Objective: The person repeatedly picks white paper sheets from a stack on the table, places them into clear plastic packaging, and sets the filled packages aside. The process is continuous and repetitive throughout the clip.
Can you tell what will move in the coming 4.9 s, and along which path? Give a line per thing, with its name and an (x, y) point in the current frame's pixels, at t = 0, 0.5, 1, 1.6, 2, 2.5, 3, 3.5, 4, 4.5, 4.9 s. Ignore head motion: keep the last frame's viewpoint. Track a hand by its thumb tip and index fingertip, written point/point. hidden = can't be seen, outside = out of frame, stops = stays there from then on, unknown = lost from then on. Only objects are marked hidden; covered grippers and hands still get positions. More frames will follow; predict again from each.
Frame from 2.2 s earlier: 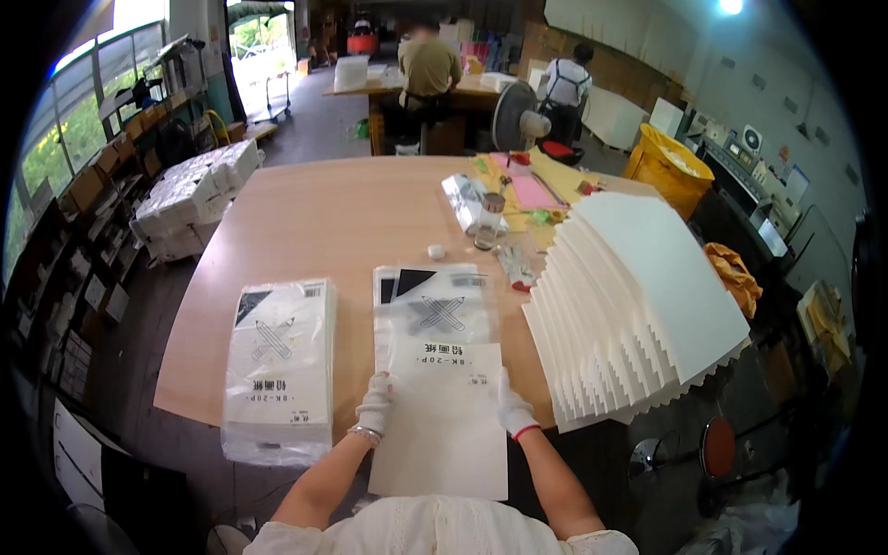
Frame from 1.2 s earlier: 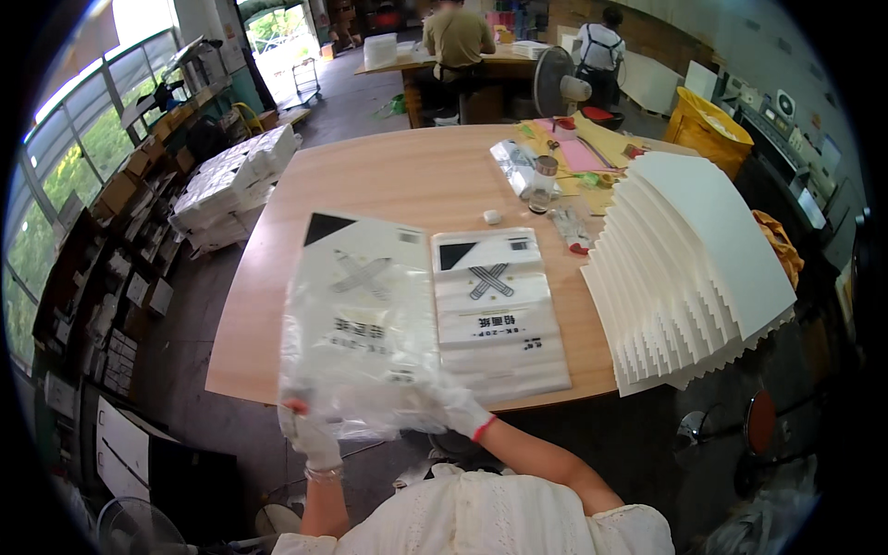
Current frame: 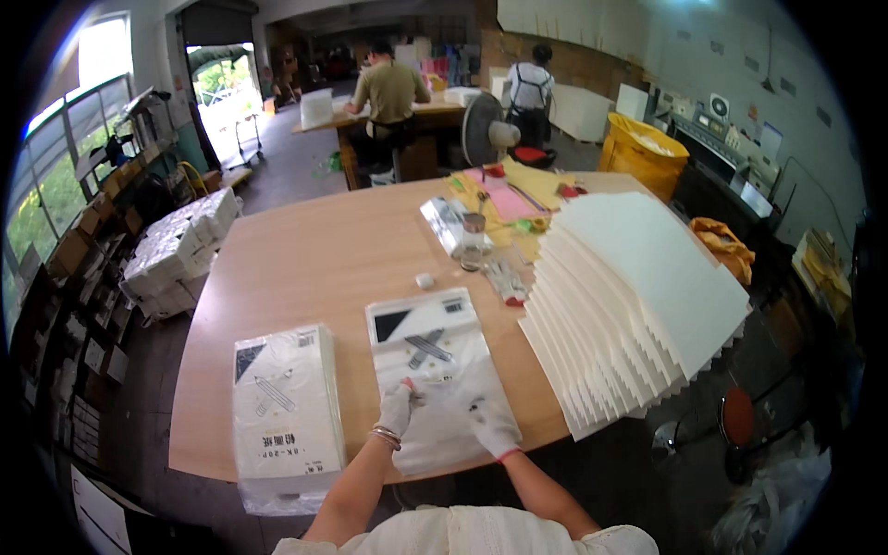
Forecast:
clear printed plastic bag: (437, 377) (436, 375) (453, 386) (443, 405) (444, 385) (459, 386) (454, 437) (448, 436) (286, 417) stops
white paper sheets: (659, 271) (659, 271) (660, 260) (608, 392) (597, 431) (468, 422) (457, 452) (448, 425) (285, 405) stops
clear printed plastic bag: hidden hidden (409, 359) (409, 359) (409, 359) (409, 359) (409, 359) (409, 359) (409, 359) (426, 393) (443, 378)
left hand: (418, 386)/(424, 392) (442, 384)/(437, 367) (512, 440)/(519, 418) (514, 485)/(529, 456) (476, 413)/(474, 382) (488, 435)/(491, 419) (413, 508)/(417, 496) (401, 506)/(402, 507) (248, 490)/(246, 484) (450, 440)/(448, 431) (433, 380)/(428, 369)
right hand: (466, 421)/(469, 414) (457, 428)/(456, 412) (703, 348)/(708, 326) (610, 478)/(612, 459) (567, 496)/(573, 485) (529, 413)/(540, 402) (519, 490)/(527, 461) (516, 477)/(510, 470) (345, 489)/(345, 488) (495, 489)/(492, 486) (493, 490)/(489, 487)

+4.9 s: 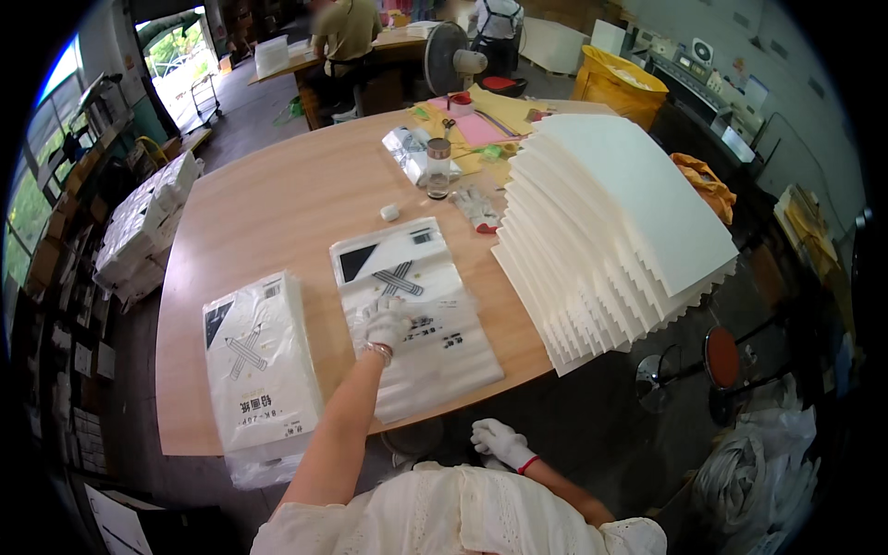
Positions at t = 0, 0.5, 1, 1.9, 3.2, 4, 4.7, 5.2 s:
clear printed plastic bag: (412, 316) (411, 308) (404, 311) (404, 320) (406, 339) (412, 293) (428, 379) (286, 361)
white paper sheets: (645, 197) (645, 197) (645, 197) (645, 197) (563, 331) (444, 364) (428, 367) (287, 340)
left hand: (407, 318)/(401, 307) (412, 311)/(404, 294) (416, 328)/(416, 327) (428, 327)/(423, 310) (508, 438)/(501, 396) (399, 343)/(394, 330) (385, 471)/(386, 467) (247, 468)/(255, 464)
right hand: (479, 432)/(475, 429) (483, 440)/(480, 435) (470, 421)/(465, 418) (426, 362)/(427, 343) (522, 417)/(533, 403) (482, 325)/(491, 312) (517, 465)/(516, 441) (371, 409)/(360, 400)

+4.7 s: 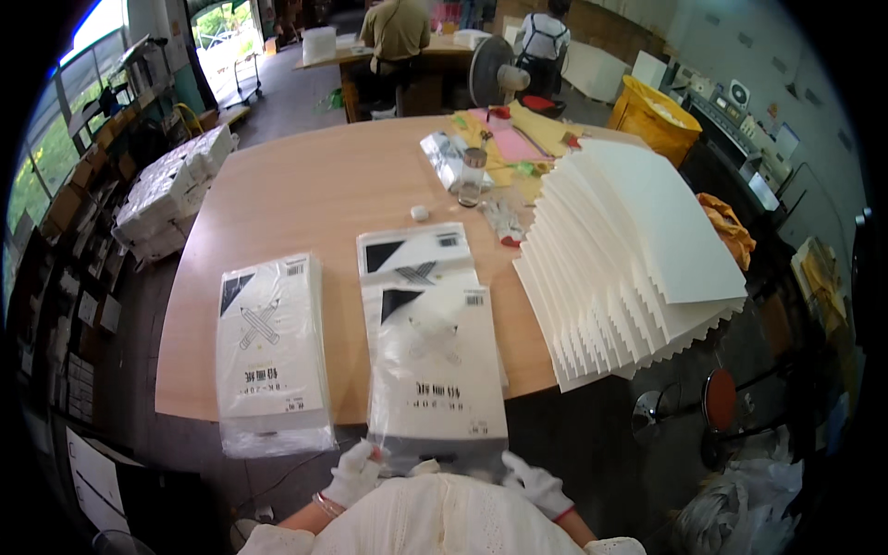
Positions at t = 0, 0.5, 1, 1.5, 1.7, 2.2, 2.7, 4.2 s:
clear printed plastic bag: (437, 375) (303, 334) (271, 345) stops
white paper sheets: (438, 364) (307, 315) (271, 332) stops
clear printed plastic bag: (416, 261) (416, 261) (416, 261) (433, 314) (436, 313) (442, 313) (449, 324) (444, 306)
white paper sheets: (666, 218) (666, 218) (666, 218) (666, 218) (666, 218) (666, 218) (673, 224) (454, 364)
left hand: (380, 458)/(381, 454) (244, 431)/(253, 428) (348, 459)/(348, 454) (434, 367)/(432, 365) (426, 345)/(425, 346) (438, 300)/(442, 281) (478, 352)/(484, 324) (464, 371)/(470, 355)
right hand: (509, 473)/(511, 449) (378, 394)/(368, 384) (402, 445)/(398, 441) (467, 411)/(461, 408) (451, 359)/(451, 355) (435, 344)/(434, 336) (684, 278)/(700, 238) (491, 361)/(515, 344)

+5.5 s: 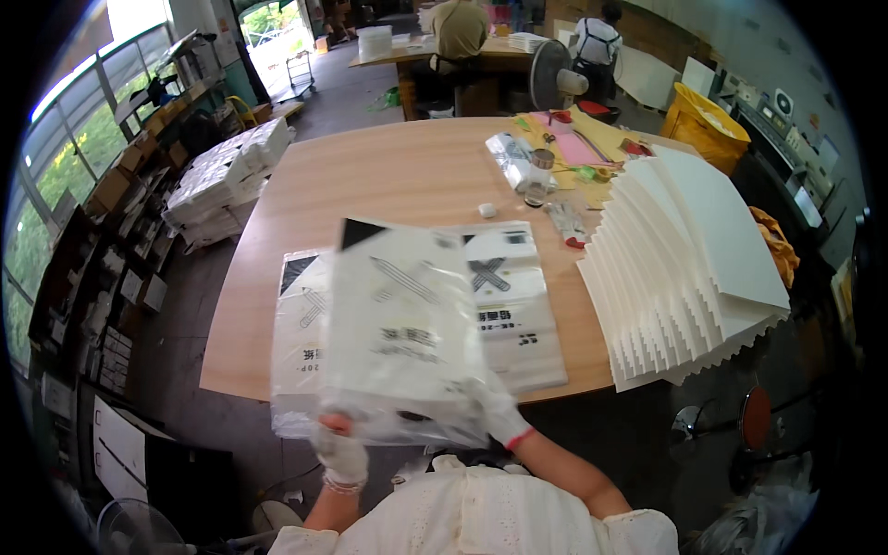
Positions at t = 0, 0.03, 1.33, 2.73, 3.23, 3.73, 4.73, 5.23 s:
clear printed plastic bag: (405, 333) (383, 328) (330, 334) (330, 334) (330, 334) (330, 334) (330, 334) hidden
white paper sheets: (407, 319) (384, 312) (331, 320) (331, 320) (331, 320) (331, 320) (331, 320) hidden
clear printed plastic bag: (511, 305) (511, 305) (498, 305) (527, 297) (499, 309) (513, 297) (495, 374) (324, 337)
white paper sheets: (724, 229) (724, 229) (724, 229) (654, 345) (632, 353) (516, 356) (496, 363) (325, 321)
left hand: (352, 423)/(355, 426) (325, 416)/(330, 419) (466, 304)/(468, 308) (601, 374)/(617, 362) (511, 316)/(499, 281) (525, 369)/(531, 350) (450, 438)/(457, 437) (269, 400)/(270, 393)
right hand: (473, 386)/(465, 379) (454, 384)/(444, 378) (519, 355)/(528, 343) (728, 382)/(717, 372) (597, 412)/(608, 398) (560, 352)/(582, 338) (560, 429)/(556, 422) (378, 404)/(377, 409)

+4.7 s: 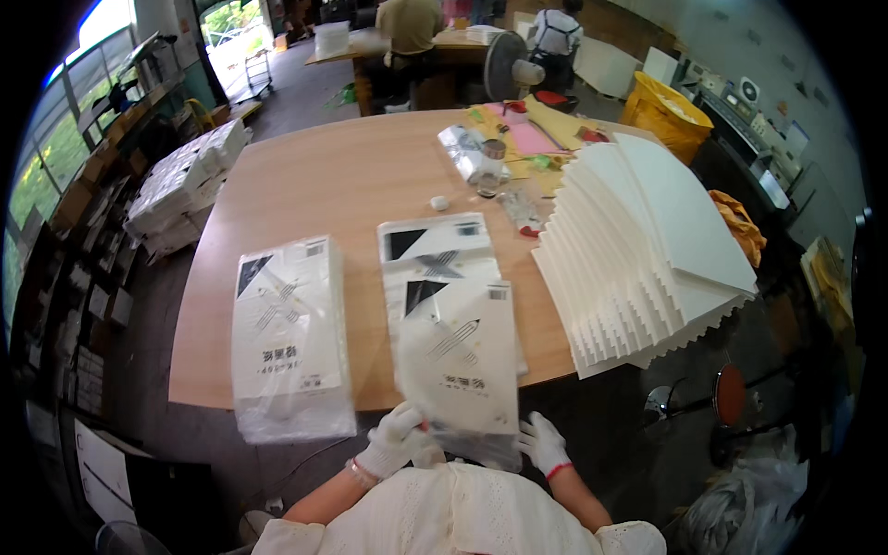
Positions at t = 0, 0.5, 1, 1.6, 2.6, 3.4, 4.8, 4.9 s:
clear printed plastic bag: (457, 368) (284, 336) stops
white paper sheets: (457, 357) (284, 321) stops
clear printed plastic bag: (437, 253) (437, 253) (458, 304) (443, 302) (471, 305) (464, 309) (457, 365) (454, 365)
white paper sheets: (687, 215) (687, 215) (687, 215) (687, 215) (687, 212) (603, 346) (456, 356) (453, 353)
left hand: (414, 434)/(420, 433) (235, 403)/(236, 396) (452, 375)/(449, 368) (415, 293)/(417, 292) (586, 333)/(598, 322) (461, 334)/(455, 302) (396, 445)/(397, 440) (387, 443)/(391, 440)
right hand: (527, 421)/(522, 413) (342, 402)/(342, 407) (487, 415)/(485, 413) (494, 341)/(499, 332) (706, 246)/(707, 227) (568, 411)/(580, 394) (515, 456)/(516, 432) (523, 463)/(521, 439)

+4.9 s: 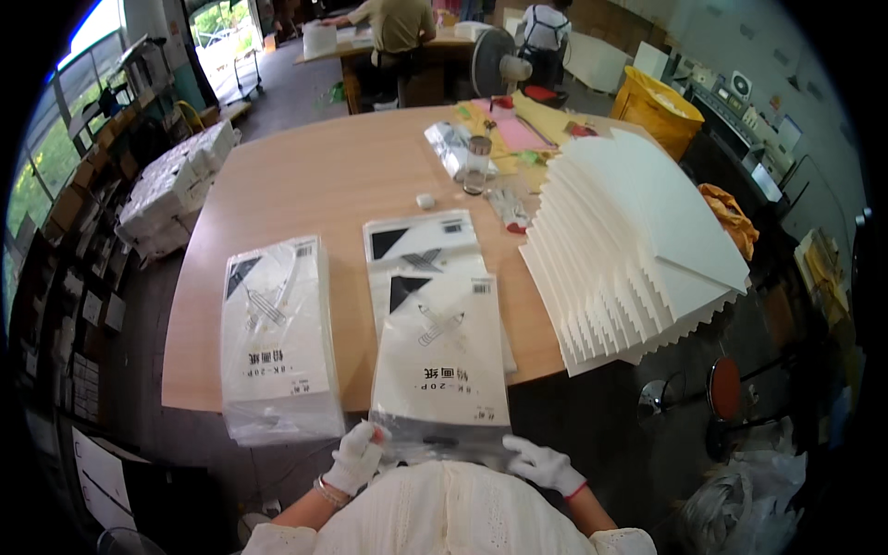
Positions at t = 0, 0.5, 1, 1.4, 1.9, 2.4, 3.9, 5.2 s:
clear printed plastic bag: (440, 364) (301, 320) (277, 332) stops
white paper sheets: (440, 351) (303, 302) (277, 318) stops
clear printed plastic bag: (423, 250) (423, 250) (423, 250) (439, 300) (439, 298) (438, 295) (435, 309) (444, 349)
white paper sheets: (677, 208) (677, 208) (677, 208) (677, 208) (677, 208) (677, 208) (632, 333) (450, 374)
left hand: (376, 443)/(379, 439) (242, 413)/(249, 418) (389, 431)/(388, 425) (438, 351)/(437, 346) (422, 300)/(427, 304) (441, 287)/(445, 279) (528, 418)/(537, 372) (397, 436)/(398, 428)
right hand: (514, 461)/(511, 437) (373, 382)/(364, 377) (433, 423)/(430, 420) (479, 404)/(474, 402) (460, 325)/(465, 330) (440, 323)/(445, 312) (557, 403)/(570, 388) (506, 414)/(514, 384)

